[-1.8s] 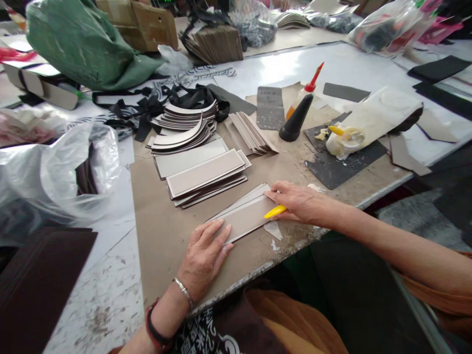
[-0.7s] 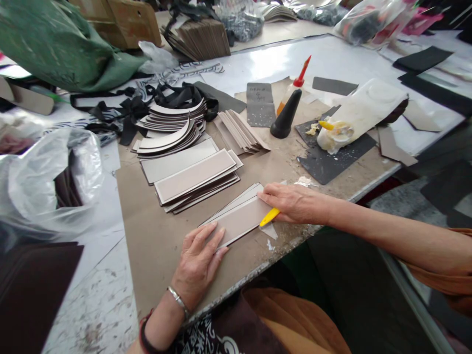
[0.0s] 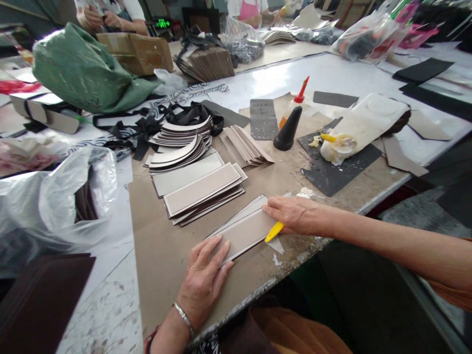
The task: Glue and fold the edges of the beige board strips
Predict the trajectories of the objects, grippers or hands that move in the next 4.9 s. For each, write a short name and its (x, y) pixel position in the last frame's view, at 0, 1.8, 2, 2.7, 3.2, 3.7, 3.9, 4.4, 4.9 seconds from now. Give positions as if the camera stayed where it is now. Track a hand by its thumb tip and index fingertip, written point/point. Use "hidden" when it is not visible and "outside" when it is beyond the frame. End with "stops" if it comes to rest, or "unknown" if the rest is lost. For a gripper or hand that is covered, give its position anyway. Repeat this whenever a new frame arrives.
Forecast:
yellow-handled glue brush: (281, 225) (284, 250) (280, 245) (252, 187) (244, 174) (234, 175) (230, 176) stops
beige board panel with pale border: (244, 233) (240, 231) (240, 233) (214, 227) (226, 205) (216, 203) stops
left hand: (225, 260)/(229, 245) (230, 257)/(231, 244) (230, 265)/(228, 248) (199, 192)/(219, 192) (210, 188)/(213, 185) (204, 182)/(214, 175) (203, 182)/(213, 176) (202, 183)/(211, 174) (203, 184)/(211, 181)
right hand: (275, 228)/(265, 213) (257, 227)/(260, 238) (259, 224)/(262, 235) (214, 183)/(236, 203) (215, 171)/(233, 183) (215, 172)/(225, 181) (211, 173)/(224, 182) (206, 171)/(220, 180) (210, 174)/(222, 183)

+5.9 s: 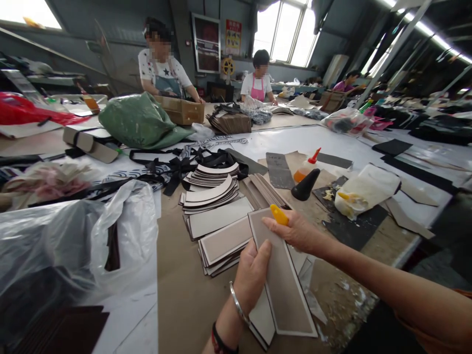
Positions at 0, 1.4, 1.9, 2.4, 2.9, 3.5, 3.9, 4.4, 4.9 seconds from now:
yellow-handled glue brush: (283, 221) (332, 234) (335, 248) (335, 253) (322, 246) (308, 255) (301, 243) (283, 215) (267, 216)
beige board panel with pale border: (282, 273) (293, 289) (282, 279) (279, 277) (275, 285) (271, 291) (258, 280) (249, 231) (246, 233)
left hand: (272, 240)/(273, 233) (309, 305)/(298, 300) (260, 301)/(249, 278) (257, 293)/(241, 274) (262, 312)/(250, 296) (273, 283)/(263, 281) (264, 265)/(251, 258) (266, 239)/(246, 216) (268, 244)/(244, 214)
right hand: (262, 220)/(276, 228) (309, 238)/(322, 246) (310, 250)/(320, 258) (313, 255)/(318, 263) (300, 248)/(308, 260) (286, 260)/(302, 269) (278, 248)/(288, 259) (274, 214)/(278, 220) (259, 209)/(260, 216)

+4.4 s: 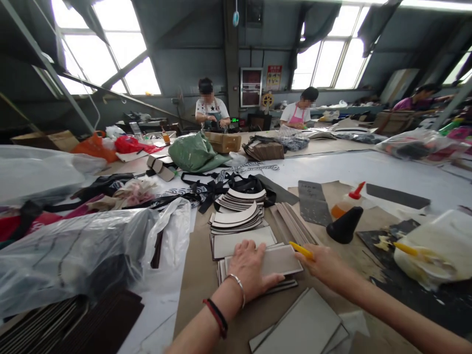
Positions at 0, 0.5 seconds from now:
yellow-handled glue brush: (308, 255) (290, 252)
right hand: (298, 251)/(303, 260) (282, 242)/(283, 249)

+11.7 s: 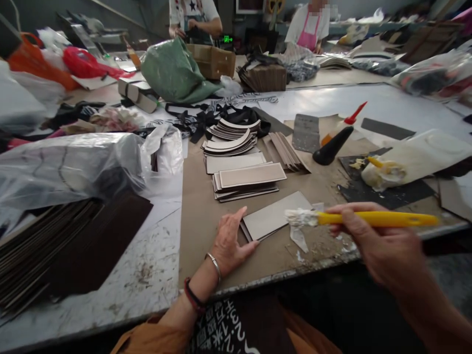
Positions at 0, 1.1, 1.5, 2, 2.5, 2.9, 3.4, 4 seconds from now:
yellow-handled glue brush: (358, 218) (342, 207) (304, 226) (314, 232) (301, 236) (326, 222) (308, 244) (328, 219)
right hand: (348, 209)/(338, 209) (332, 202)/(333, 205) (299, 224)/(291, 220) (306, 231)/(297, 224) (288, 232)/(284, 231) (315, 217)/(313, 217) (301, 241)/(294, 236) (319, 217)/(316, 216)

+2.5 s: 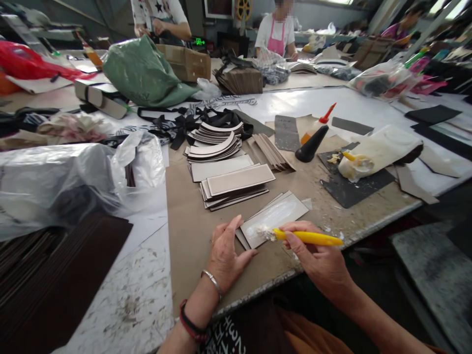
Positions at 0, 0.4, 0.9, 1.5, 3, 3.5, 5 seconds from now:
yellow-handled glue brush: (299, 237) (318, 218) (307, 244) (319, 215) (314, 168) (373, 225) (291, 220)
pale grey-beige board panel: (274, 219) (274, 219) (274, 219) (274, 219) (274, 219) (274, 219) (262, 228)
plain beige board strip: hidden hidden hidden hidden (290, 158) (313, 252) (264, 229)
right hand: (286, 235)/(281, 234) (308, 215)/(305, 214) (299, 242)/(292, 238) (311, 214)/(308, 213) (309, 164)/(309, 169) (348, 226)/(354, 240) (281, 231)/(271, 217)

